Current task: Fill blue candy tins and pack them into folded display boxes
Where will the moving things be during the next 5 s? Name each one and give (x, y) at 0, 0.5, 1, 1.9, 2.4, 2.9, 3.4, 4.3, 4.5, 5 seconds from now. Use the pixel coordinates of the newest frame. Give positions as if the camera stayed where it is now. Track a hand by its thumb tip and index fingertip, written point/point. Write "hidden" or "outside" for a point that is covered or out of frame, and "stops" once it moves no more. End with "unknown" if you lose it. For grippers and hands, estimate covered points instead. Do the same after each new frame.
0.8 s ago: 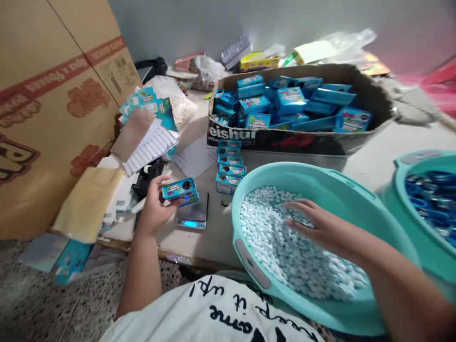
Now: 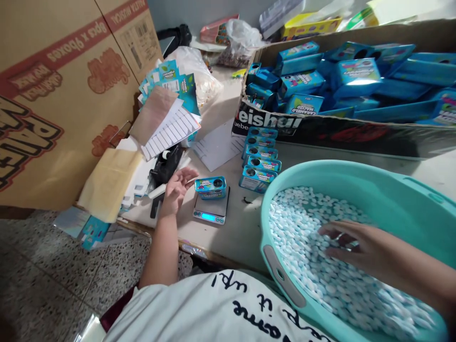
blue candy tin: (211, 187) (211, 187) (211, 187) (211, 187) (211, 187) (211, 187) (211, 187) (211, 187) (211, 187) (221, 190)
left hand: (177, 188)/(188, 169) (179, 187)/(191, 173) (178, 187)/(191, 172) (175, 186)/(191, 175) (175, 187)/(190, 176) (191, 191)/(197, 177) (185, 190)/(188, 167) (183, 189)/(193, 172) (188, 192)/(194, 173) (223, 199)/(218, 193)
right hand: (325, 241)/(317, 236) (326, 236)/(322, 242) (327, 233)/(326, 239) (223, 178)/(220, 183) (234, 180)/(227, 184) unknown

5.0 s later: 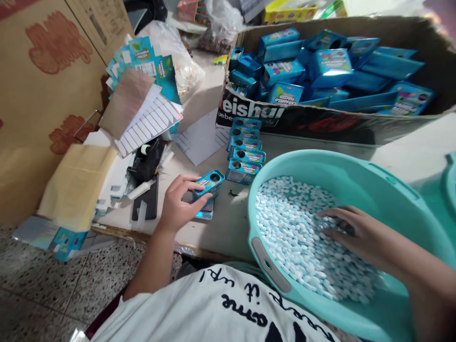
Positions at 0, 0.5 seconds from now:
blue candy tin: (207, 184) (225, 184)
left hand: (210, 193)/(205, 188) (232, 196)/(223, 203)

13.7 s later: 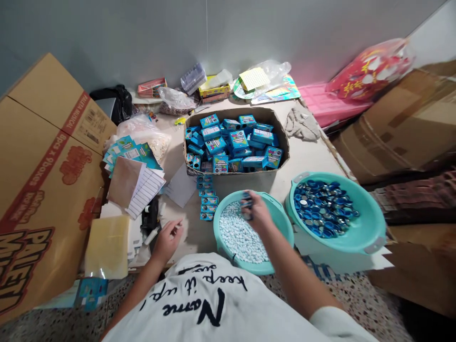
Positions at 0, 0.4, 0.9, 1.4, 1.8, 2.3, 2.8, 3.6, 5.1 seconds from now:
handful of blue tin caps: (247, 206) (187, 224) (197, 230) (241, 232) (239, 220) (225, 212) (209, 216) (218, 218) (216, 213)
left hand: (180, 228)/(180, 220) (181, 224)/(184, 219) (177, 230)/(177, 228) (198, 172)/(196, 173) (200, 174)/(199, 177) (198, 177)/(195, 177) (205, 212)/(206, 210) (198, 181)/(196, 182) (200, 191)/(197, 191)
right hand: (248, 188)/(242, 193) (184, 206)/(178, 213) (196, 213)/(192, 220) (239, 222)/(236, 226) (237, 213)/(234, 216) (216, 209)/(217, 216) (200, 214)/(203, 215) (209, 217)/(208, 217) (207, 212)/(206, 209)

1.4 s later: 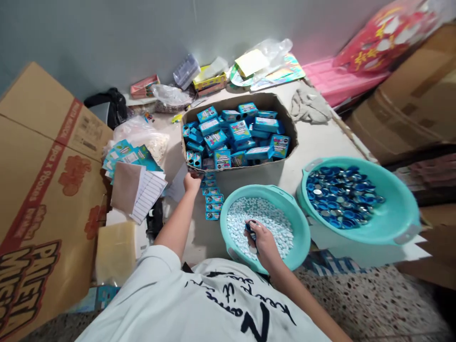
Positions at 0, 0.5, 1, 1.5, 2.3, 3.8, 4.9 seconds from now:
handful of blue tin caps: (250, 231) (248, 219) (231, 211) (215, 216) (225, 218) (222, 212) (224, 213)
left hand: (200, 170)/(197, 171) (202, 173)/(202, 175) (200, 176)/(197, 175) (210, 212)/(211, 210) (201, 180)/(198, 181) (204, 190)/(201, 190) (210, 193)/(203, 189)
right hand: (247, 221)/(245, 225) (245, 211)/(242, 214) (221, 208)/(223, 216) (205, 215)/(208, 215) (215, 217)/(214, 217) (213, 212)/(211, 209) (215, 214)/(214, 209)

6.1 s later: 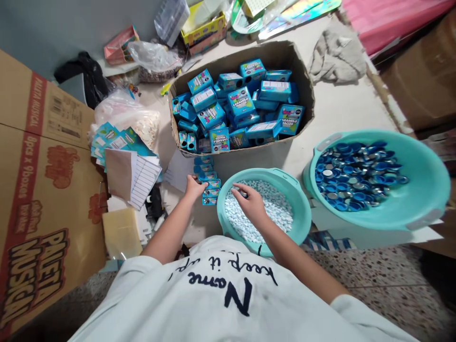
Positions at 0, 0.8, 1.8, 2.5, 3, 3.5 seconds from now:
handful of blue tin caps: (242, 192) (219, 213) hidden (231, 200) (220, 208) hidden
left hand: (203, 180)/(198, 177) (217, 214)/(219, 213) (204, 194)/(205, 193) (206, 188)/(203, 187) (210, 192)/(196, 186) (209, 212)/(207, 209)
right hand: (231, 189)/(229, 185) (209, 218)/(204, 212) unknown

